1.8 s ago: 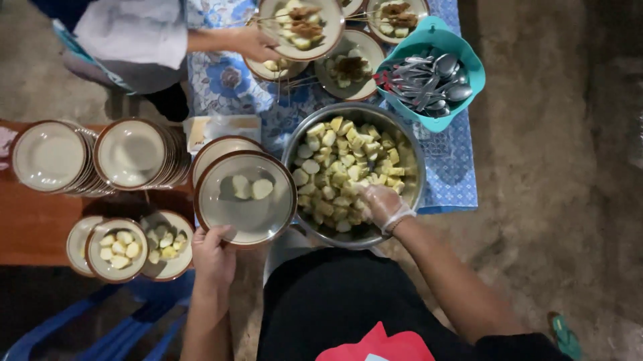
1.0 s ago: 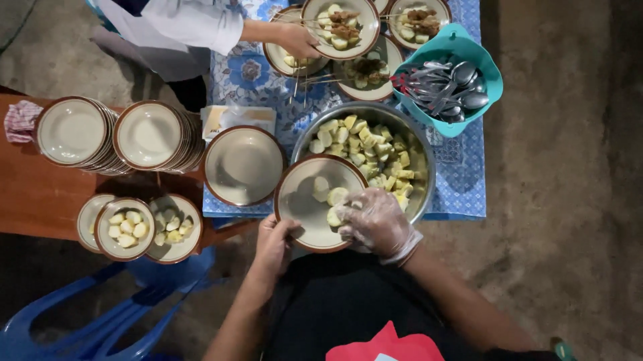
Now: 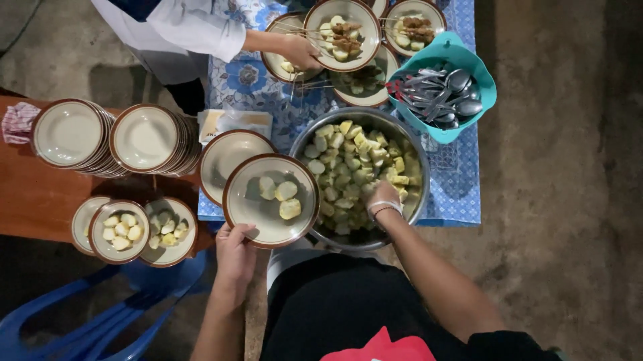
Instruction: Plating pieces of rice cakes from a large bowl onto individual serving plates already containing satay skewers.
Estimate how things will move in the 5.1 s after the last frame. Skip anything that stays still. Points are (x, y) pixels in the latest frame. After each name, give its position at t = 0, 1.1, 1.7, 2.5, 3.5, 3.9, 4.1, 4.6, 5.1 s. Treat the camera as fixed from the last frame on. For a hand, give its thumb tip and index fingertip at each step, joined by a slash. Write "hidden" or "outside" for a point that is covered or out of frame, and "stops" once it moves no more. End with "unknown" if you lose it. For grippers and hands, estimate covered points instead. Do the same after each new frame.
brown-rimmed cream plate: (271, 201) (292, 189) (305, 190) (349, 202) (307, 191) (305, 193) (302, 192) (304, 195) (161, 224)
rice cake pieces: (290, 209) (310, 199) (321, 202) (341, 208) (324, 204) (321, 205) (320, 204) (322, 206) (184, 229)
left hand: (256, 221)/(247, 216) (275, 207)/(265, 202) (282, 208)/(278, 205) (327, 218)/(325, 216) (286, 212)/(285, 203) (286, 214)/(281, 205) (284, 214)/(279, 205) (284, 219)/(282, 211) (120, 251)/(121, 238)
right hand: (366, 192)/(372, 197) (355, 191)/(361, 198) (378, 186)/(381, 179) (358, 212)/(348, 204) (396, 193)/(394, 192) (385, 213)/(388, 212) (383, 215)/(388, 212) (387, 209)/(385, 205) (392, 211)/(394, 205)

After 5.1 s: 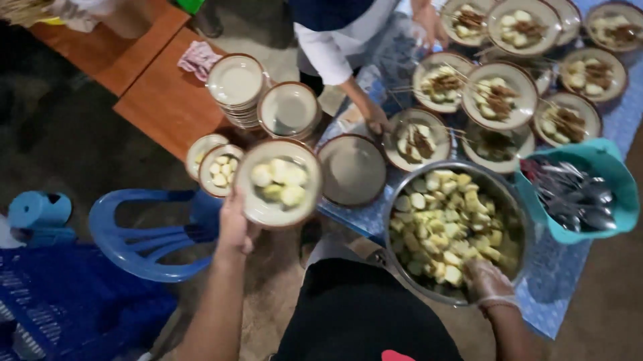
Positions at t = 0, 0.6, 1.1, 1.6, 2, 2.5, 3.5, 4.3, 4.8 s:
brown-rimmed cream plate: (279, 183) (164, 137) (172, 127) (169, 120) stops
brown-rimmed cream plate: (236, 80) (236, 80) (236, 80) (236, 80) (242, 87) (224, 102) (422, 252) (375, 235) (383, 237)
rice cake pieces: hidden hidden hidden hidden hidden hidden (424, 238) (374, 221) (382, 223)
left hand: (242, 188)/(243, 178) (166, 153)/(159, 162) (178, 145)/(172, 150) (206, 94)/(202, 109) (233, 101)/(221, 112) (212, 119)/(207, 111) (386, 249)/(392, 251) (344, 243)/(348, 238) (353, 247)/(356, 243)

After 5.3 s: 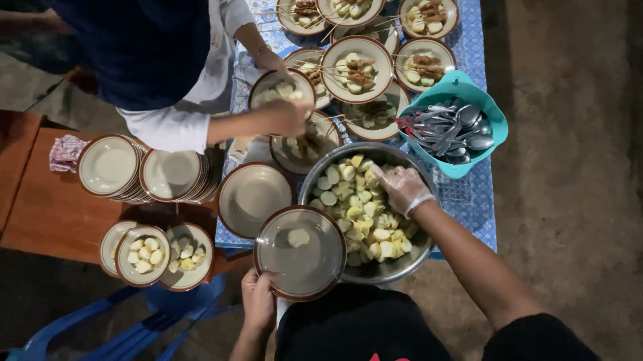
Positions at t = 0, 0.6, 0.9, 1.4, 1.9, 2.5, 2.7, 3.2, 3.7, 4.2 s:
brown-rimmed cream plate: (300, 253) (346, 245) (359, 246) (356, 241) (358, 240) (360, 239) (360, 235) (360, 239) (369, 248) (350, 235)
rice cake pieces: (298, 238) (346, 229) (363, 228) (355, 225) (358, 223) (358, 222) (357, 218) (358, 222) (345, 225) (330, 229)
rice cake pieces: hidden (371, 235) (376, 234) (385, 232) (377, 234) (375, 233) (376, 230) (379, 249) (351, 241) (356, 226)
left hand: (277, 275)/(279, 268) (318, 258)/(318, 256) (332, 258)/(330, 256) (328, 257)/(327, 255) (330, 255)/(328, 253) (332, 258)/(330, 258) (332, 257)/(331, 255) (333, 258)/(331, 256) (337, 263)/(337, 262) (324, 257)/(321, 258)
right hand: (393, 190)/(371, 165) (367, 240)/(361, 223) (373, 246)/(379, 234) (377, 236)/(378, 220) (354, 263)/(354, 243) (361, 253)/(363, 250) (365, 248)/(368, 252) (370, 268)/(381, 252) (347, 256)/(338, 235) (344, 256)/(348, 240)

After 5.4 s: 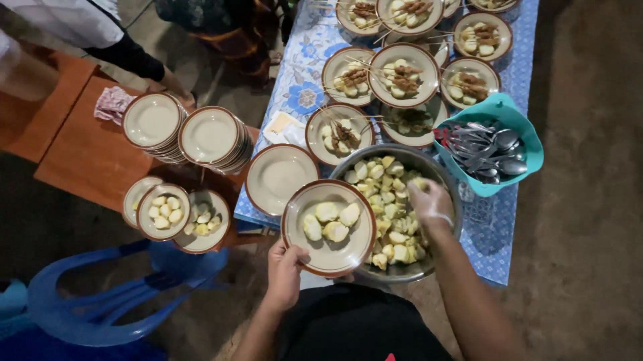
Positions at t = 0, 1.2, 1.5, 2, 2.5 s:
brown-rimmed cream plate: (329, 228) (343, 227) (302, 228) (306, 226) (310, 220)
rice cake pieces: (311, 228) (327, 223) (286, 225) (290, 225) (294, 218)
rice cake pieces: (337, 219) (354, 220) (311, 219) (314, 218) (320, 212)
left hand: (305, 252)/(305, 242) (310, 231)/(318, 224) (271, 233)/(280, 225) (276, 233)/(285, 229) (281, 228)/(292, 220)
right hand: (406, 184)/(414, 183) (382, 245)/(372, 231) (410, 190)/(410, 178) (397, 184)/(401, 187) (412, 187)/(411, 187)

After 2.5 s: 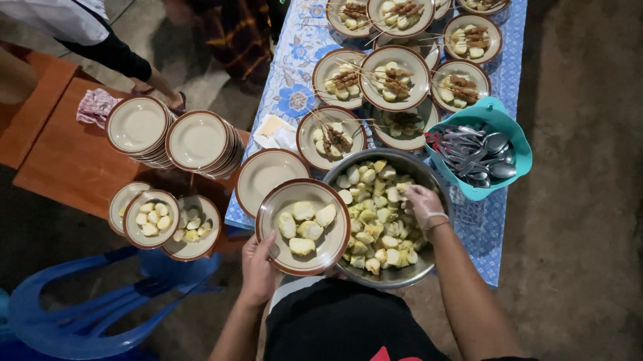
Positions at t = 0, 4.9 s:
left hand: (272, 235)/(283, 227) (252, 189)/(249, 180)
right hand: (404, 189)/(403, 189) (398, 219)/(411, 209)

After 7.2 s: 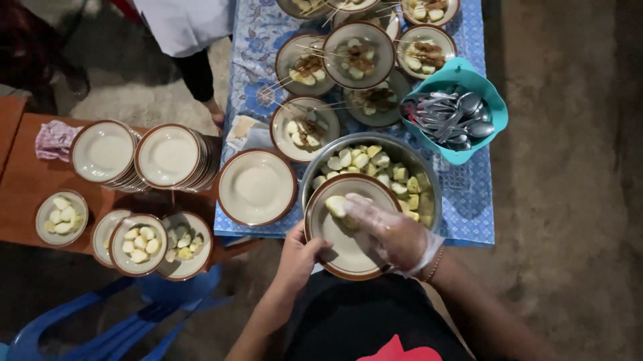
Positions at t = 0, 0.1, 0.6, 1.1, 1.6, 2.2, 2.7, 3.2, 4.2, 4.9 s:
brown-rimmed cream plate: (354, 227) (353, 225) (355, 224) (347, 211) (351, 217) (360, 226) (360, 225) (359, 224) (353, 226) (352, 222)
rice cake pieces: (340, 208) (347, 202) (365, 201) (353, 191) (357, 198) (362, 205) (361, 210) (357, 208) (353, 205) (340, 201)
right hand: (358, 233)/(343, 208) (370, 220)/(356, 200) (378, 203)/(376, 189) (352, 234)/(354, 217) (359, 217)/(367, 177) (373, 214)/(375, 204) (377, 218)/(375, 204) (373, 214)/(377, 204) (350, 211)/(349, 194) (337, 229)/(330, 213)

